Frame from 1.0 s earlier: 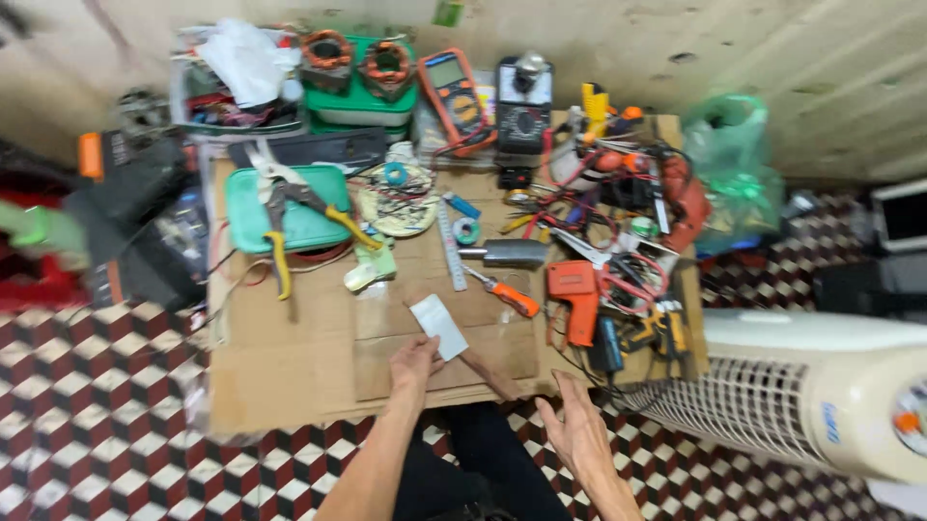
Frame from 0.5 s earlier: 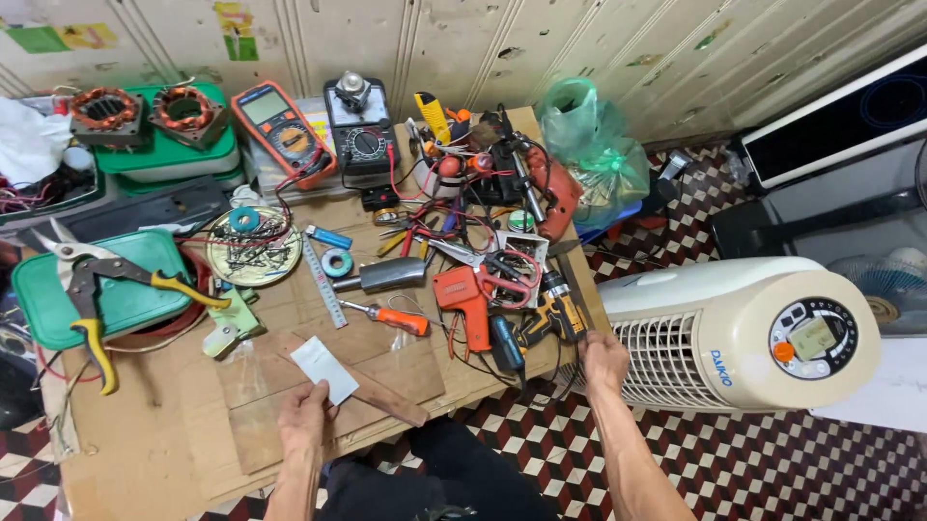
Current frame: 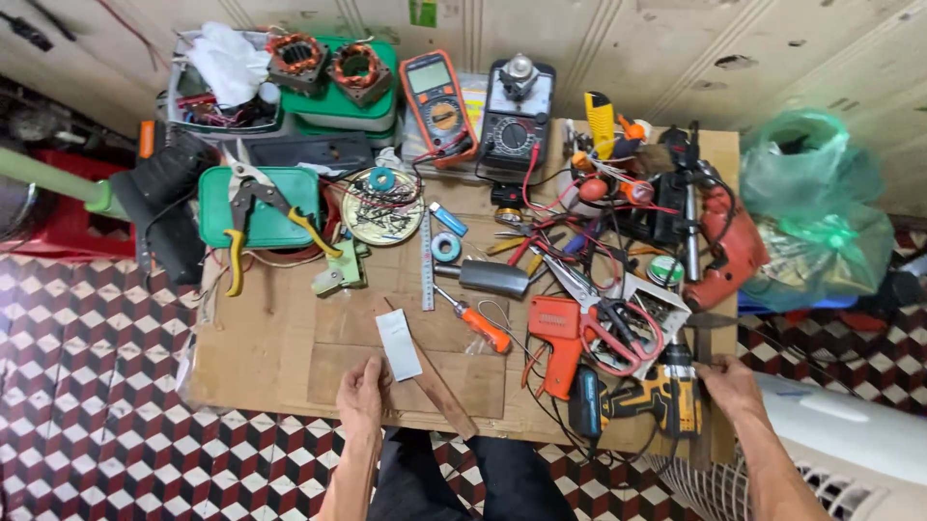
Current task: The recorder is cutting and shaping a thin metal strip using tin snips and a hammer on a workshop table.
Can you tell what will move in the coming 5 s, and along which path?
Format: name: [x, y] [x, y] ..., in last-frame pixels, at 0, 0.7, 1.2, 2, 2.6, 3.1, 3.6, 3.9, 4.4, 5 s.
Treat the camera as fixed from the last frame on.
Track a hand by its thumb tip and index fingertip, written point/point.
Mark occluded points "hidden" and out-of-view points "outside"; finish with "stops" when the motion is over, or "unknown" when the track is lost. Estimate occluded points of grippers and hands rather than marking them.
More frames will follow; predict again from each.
thin metal strip: [398, 344] [398, 344] [398, 344] [386, 318] [391, 314] [391, 315] [382, 328] [359, 338] [295, 441] [262, 434]
hammer with wooden handle: [704, 362] [778, 353] [699, 412] [417, 329] [417, 321] [412, 315] [404, 317] [442, 326] [452, 341] [466, 363]
left hand: [374, 361]/[375, 365] [403, 379]/[417, 405] [409, 366]/[416, 391] [414, 323]/[413, 327] [417, 323]/[414, 329] [417, 323]/[414, 329] [411, 332]/[410, 339] [393, 341]/[395, 342] [360, 391]/[363, 381] [328, 344]/[339, 315]
right hand: [696, 365]/[714, 361] [759, 372]/[773, 379] [640, 429]/[660, 415] [421, 353]/[441, 324] [429, 349]/[438, 317] [420, 337]/[433, 307] [421, 340]/[423, 312] [446, 345]/[449, 315] [436, 367]/[436, 339] [404, 372]/[398, 368]

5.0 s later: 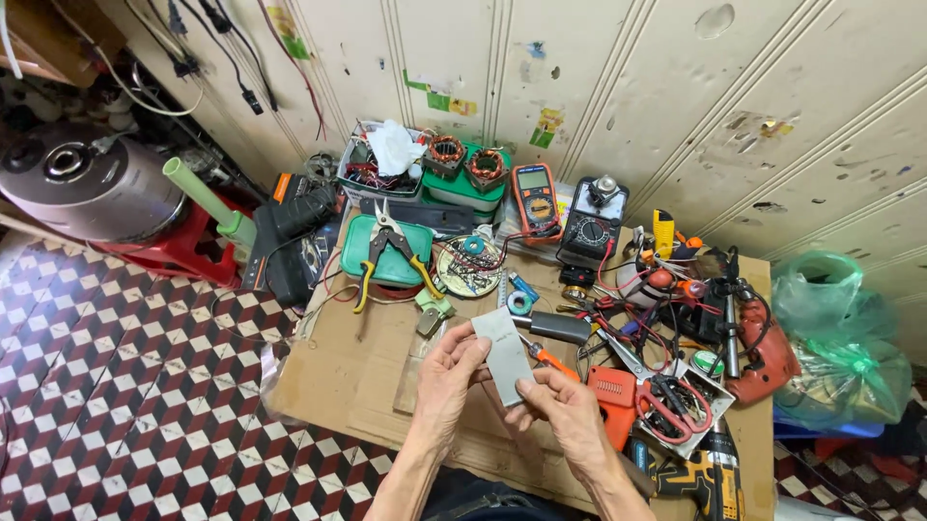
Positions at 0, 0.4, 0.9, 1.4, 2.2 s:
thin metal strip: [504, 355] [471, 353] [476, 369] [477, 359] [488, 368]
hammer with wooden handle: [570, 393] [584, 404] stops
left hand: [482, 342]/[485, 326] [463, 325]/[493, 341] [484, 355]/[485, 345] [480, 342]/[492, 332] [475, 337]/[502, 345]
right hand: [525, 385]/[514, 385] [494, 399]/[481, 401] [674, 409]/[687, 395] [674, 405]/[694, 385] [612, 385]/[615, 379]

